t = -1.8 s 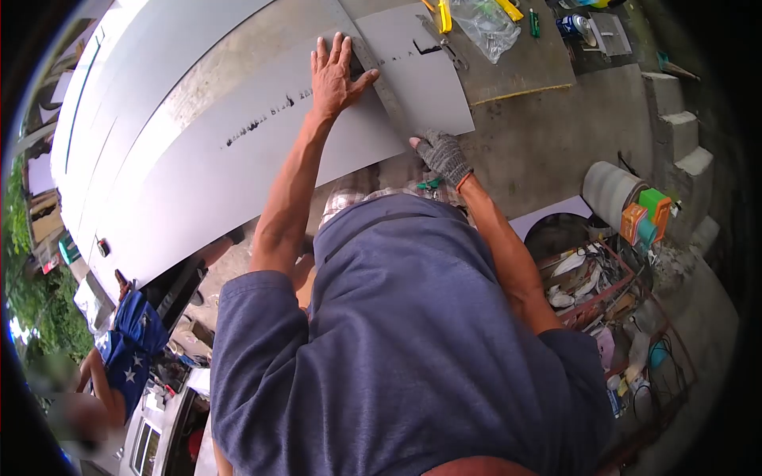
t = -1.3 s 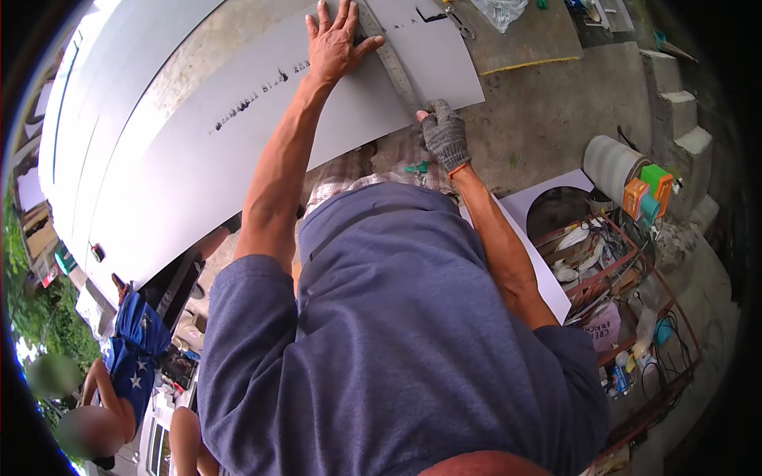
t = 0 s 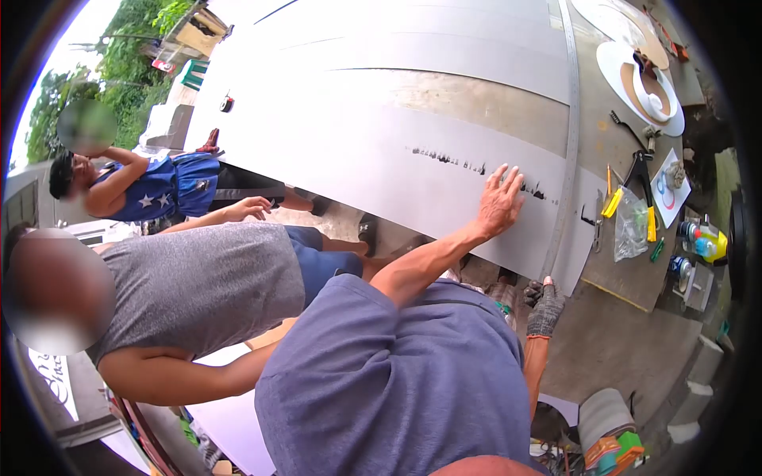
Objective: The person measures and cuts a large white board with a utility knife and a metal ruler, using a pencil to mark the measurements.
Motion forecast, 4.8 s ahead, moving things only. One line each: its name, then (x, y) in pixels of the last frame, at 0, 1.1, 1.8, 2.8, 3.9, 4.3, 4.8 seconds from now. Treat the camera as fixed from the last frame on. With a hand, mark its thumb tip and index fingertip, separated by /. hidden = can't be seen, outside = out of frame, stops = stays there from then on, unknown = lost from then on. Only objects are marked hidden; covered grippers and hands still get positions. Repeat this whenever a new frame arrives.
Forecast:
long metal ruler: (573, 137) (610, 125) (608, 115) (642, 114) (631, 134) (621, 188) (607, 205)
left hand: (522, 201)/(519, 175) (511, 209)/(511, 187) (517, 214)/(514, 195) (550, 130)/(531, 100) unknown
right hand: (549, 276)/(544, 279) (587, 242)/(599, 237) (589, 236)/(598, 234) (597, 232)/(595, 234) stops

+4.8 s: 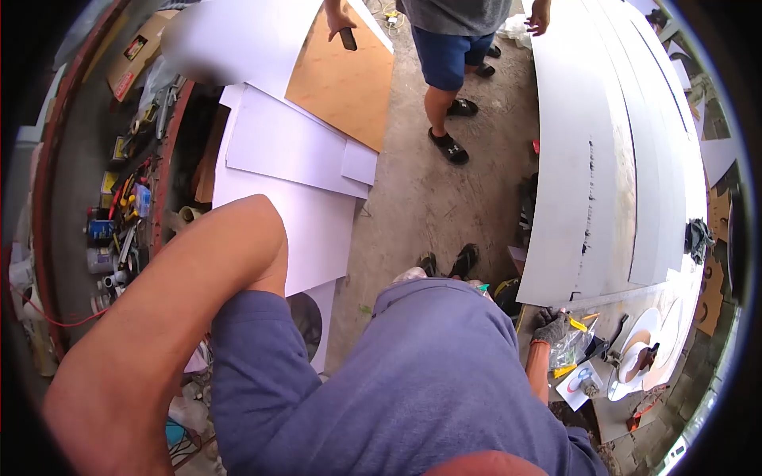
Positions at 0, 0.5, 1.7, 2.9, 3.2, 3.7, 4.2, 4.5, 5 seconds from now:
long metal ruler: (623, 295) (637, 299) (679, 300) stops
long white board with black smudges: (569, 149) (569, 149) (570, 133) (570, 128) (573, 127) (576, 125) (584, 121) (597, 123) (595, 132)
right hand: (565, 307)/(562, 312) (565, 310)/(564, 312) (593, 278)/(607, 277) (608, 267)/(610, 265) (612, 266)/(612, 264) (612, 264)/(609, 264) (609, 260)/(605, 258) (605, 259)/(600, 256) (590, 255)/(581, 252)

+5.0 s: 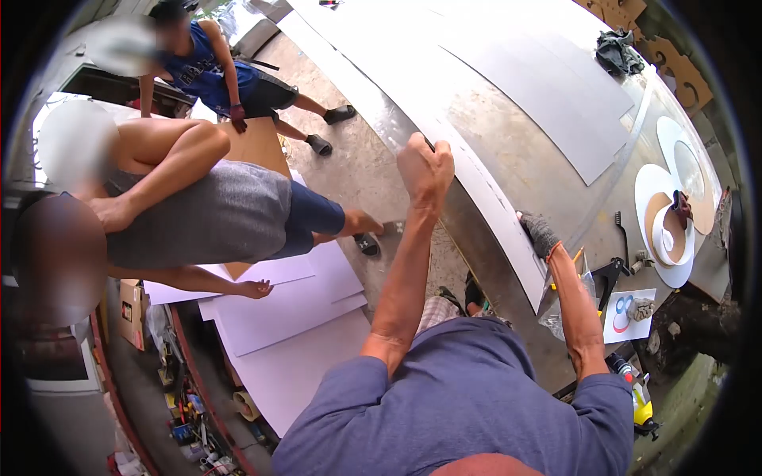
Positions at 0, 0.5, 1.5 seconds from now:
long white board with black smudges: (426, 113) (423, 120) (405, 112)
left hand: (439, 145)/(430, 158) (436, 146)/(430, 154) (452, 141)/(448, 146)
right hand: (518, 214)/(510, 218) (508, 219)/(513, 220) (499, 244)/(505, 233)

